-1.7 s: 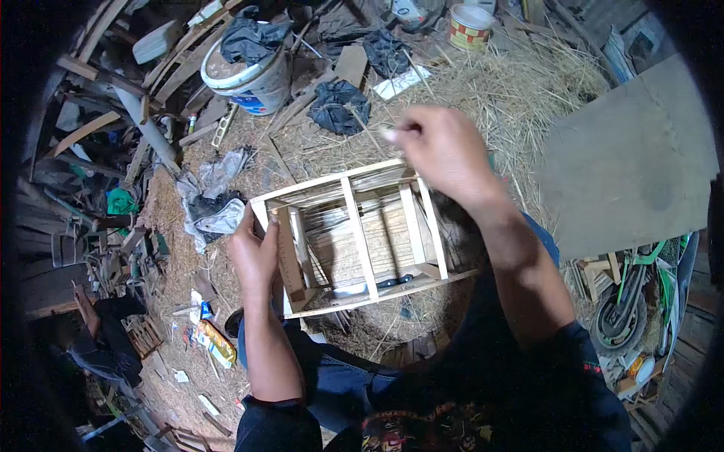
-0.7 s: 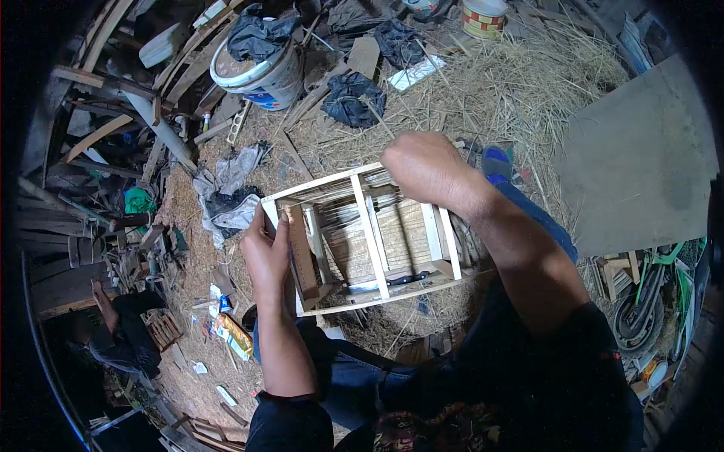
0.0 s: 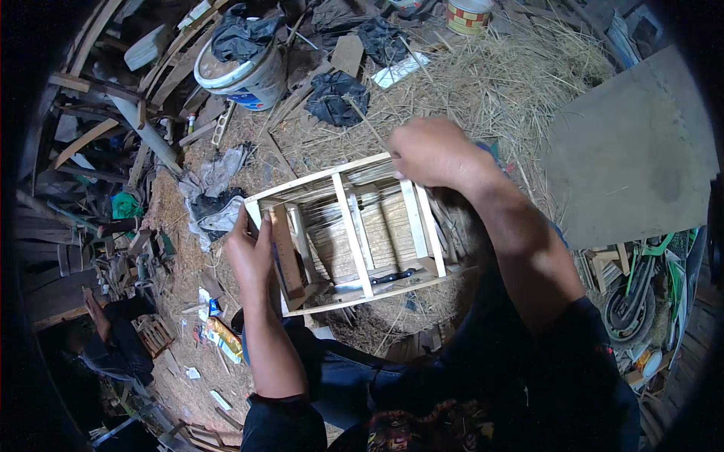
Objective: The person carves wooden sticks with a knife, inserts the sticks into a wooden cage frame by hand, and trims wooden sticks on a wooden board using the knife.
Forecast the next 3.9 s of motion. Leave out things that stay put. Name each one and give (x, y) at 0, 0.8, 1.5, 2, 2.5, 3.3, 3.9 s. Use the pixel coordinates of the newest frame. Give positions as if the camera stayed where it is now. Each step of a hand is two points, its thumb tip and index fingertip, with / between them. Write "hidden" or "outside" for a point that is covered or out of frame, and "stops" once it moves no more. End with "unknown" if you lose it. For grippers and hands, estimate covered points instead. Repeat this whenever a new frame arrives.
right hand: (403, 161)/(409, 160) (426, 168)/(431, 163) stops

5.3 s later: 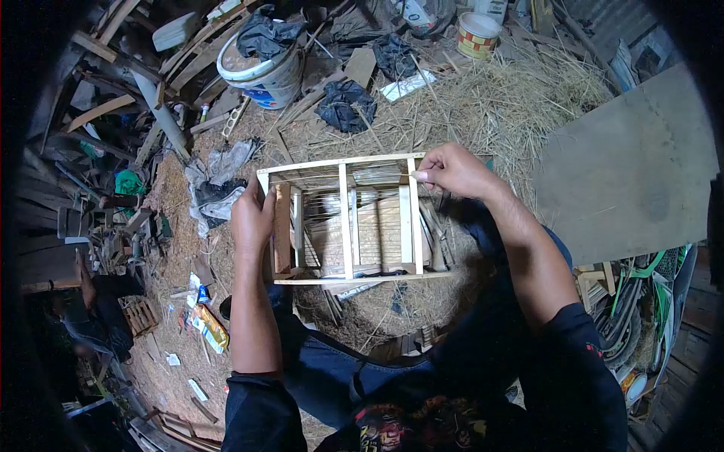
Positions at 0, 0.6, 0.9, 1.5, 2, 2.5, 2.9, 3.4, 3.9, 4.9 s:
wooden cage frame: (344, 220) (347, 220) (345, 224) (354, 227) (359, 227) (344, 212) (337, 211) (339, 212) (342, 213) (346, 209)
thin wooden stick: (353, 184) (350, 176) (351, 178) (366, 183) (375, 184) (365, 175) (371, 181) (381, 182) (384, 184) (391, 194)
left hand: (272, 189)/(254, 173) (273, 190)/(252, 178) (275, 183)/(256, 173) (292, 179)/(268, 168) (292, 168)/(276, 151) (302, 142)/(295, 123) (312, 140)/(297, 124) (362, 190)/(353, 189) (365, 190)/(355, 189) (369, 183)/(357, 184)
right hand: (417, 176)/(424, 181) (411, 167)/(423, 178) (416, 172)/(424, 184) (428, 187)/(434, 199) (434, 198)/(441, 209) (406, 210)/(415, 202) (414, 212)/(415, 207) (418, 218)/(421, 212) (422, 219)/(424, 213) (428, 236)/(429, 230)

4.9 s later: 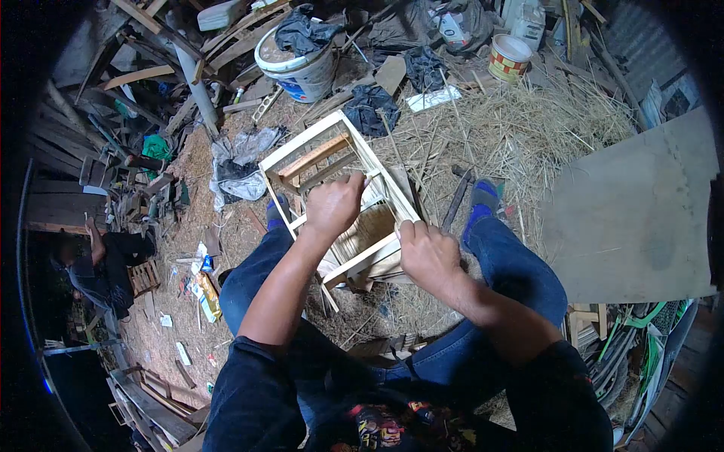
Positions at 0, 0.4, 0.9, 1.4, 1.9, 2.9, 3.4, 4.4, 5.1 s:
wooden cage frame: (339, 203) (340, 203) (344, 205) (340, 203) (338, 201) (340, 201) (335, 198) (319, 223) (324, 223)
thin wooden stick: (382, 197) (384, 196) (388, 198) (380, 191) (378, 188) (372, 182) (368, 180) (359, 209) (362, 210)
left hand: (365, 184)/(355, 183) (364, 183)/(352, 183) (368, 186)/(359, 186) (366, 184)/(356, 183) (364, 185)/(352, 185) (368, 188)/(360, 187) (362, 188)/(355, 187) (343, 204)/(344, 200) (344, 208)/(344, 202)
right hand: (410, 240)/(412, 235) (412, 240)/(413, 235) (416, 243)/(417, 239) (393, 223)/(403, 218) (397, 221)/(403, 220) (379, 199)/(389, 197) (379, 192)/(387, 189) (364, 205)/(373, 204) (364, 207)/(375, 204)

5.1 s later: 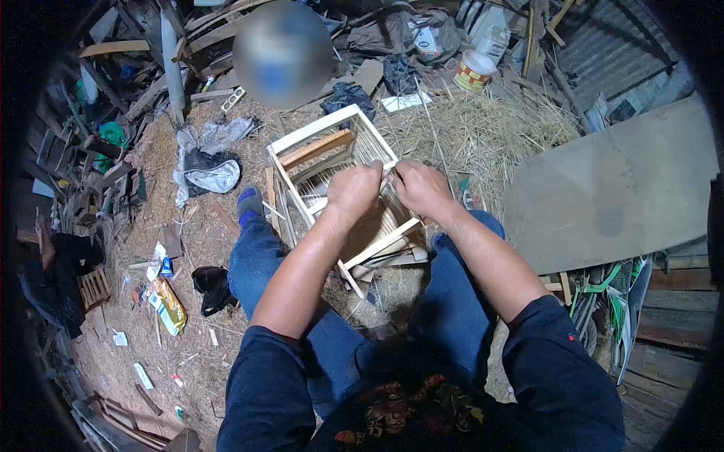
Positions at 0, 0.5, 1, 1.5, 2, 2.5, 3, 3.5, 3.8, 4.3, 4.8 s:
thin wooden stick: (390, 181) (387, 181) (387, 183) (384, 182) (382, 184) (385, 186) (389, 191) (396, 199) (402, 207) (407, 221) (427, 231)
right hand: (395, 177)/(402, 177) (391, 178)/(398, 177) (395, 182)/(398, 180) (392, 180)/(397, 177) (387, 175)/(392, 176) (389, 179)/(396, 178) (396, 189)/(399, 189) (405, 193)/(410, 193) (413, 206)/(417, 207) (418, 230)/(432, 229) (449, 261)/(454, 261)

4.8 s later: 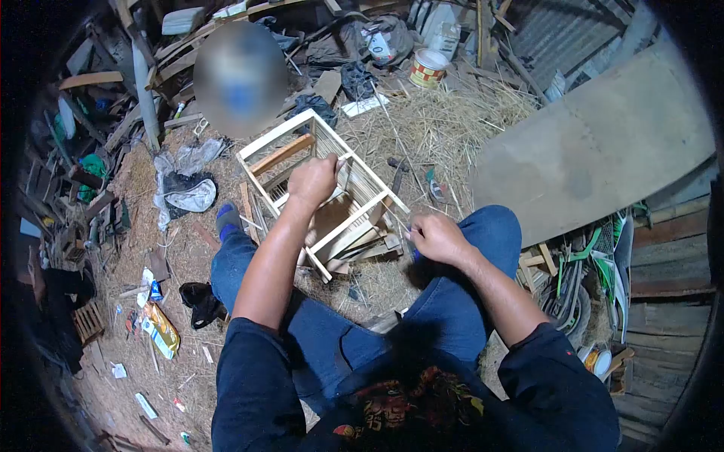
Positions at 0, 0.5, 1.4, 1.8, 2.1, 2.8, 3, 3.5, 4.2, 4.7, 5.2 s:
wooden cage frame: (317, 190) (316, 184) (312, 181) (316, 191) (317, 193) (315, 187) (320, 186) (399, 105) (408, 132) (405, 140) (406, 138)
thin wooden stick: (387, 208) (421, 199) (369, 186) (369, 177) (367, 173) (363, 157) (368, 153) hidden hidden hidden hidden
left hand: (341, 162)/(331, 167) (333, 143)/(322, 151) (318, 175)/(302, 158) (319, 197)/(311, 190) (329, 203)/(318, 200) (260, 183)/(241, 184) (262, 182)/(251, 186) (349, 96)/(347, 94) (373, 116)/(371, 114) (371, 125)/(368, 120) (373, 124)/(370, 124)
right hand: (411, 233)/(418, 233) (440, 240)/(450, 246) (396, 230)/(399, 235) (399, 227)/(403, 232) (394, 226)/(402, 231) (382, 180)/(387, 189) (374, 170)/(378, 182) (454, 104)/(455, 114) (442, 130)/(446, 136) (441, 138)/(442, 145) (445, 133)/(449, 140)

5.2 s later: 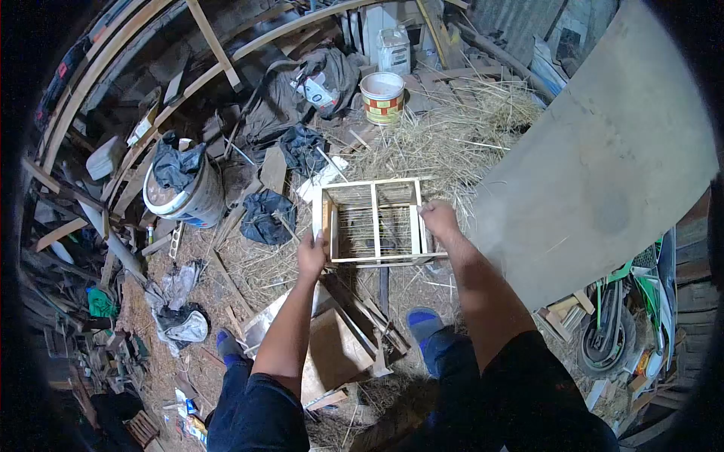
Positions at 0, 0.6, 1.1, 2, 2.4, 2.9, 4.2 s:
thin wooden stick: hidden hidden (251, 408) (228, 429) (227, 424) (224, 426) (231, 423)
black-handled knife: (297, 403) (297, 403) (297, 403) (297, 403) hidden hidden (270, 363)
small flat wooden block: (326, 400) (326, 400) (326, 400) (314, 405) hidden hidden (290, 365)
left hand: (319, 232)/(318, 229) (276, 298)/(278, 280) (238, 415)/(238, 409) (252, 432)/(250, 430) (252, 423)/(248, 422) (248, 419)/(244, 418) (248, 417)/(247, 411)
right hand: (416, 210)/(424, 217) (300, 289)/(309, 277) (264, 403)/(269, 393) (306, 426)/(307, 420) (320, 404)/(321, 402) (332, 406)/(332, 403) (282, 382)/(286, 369)

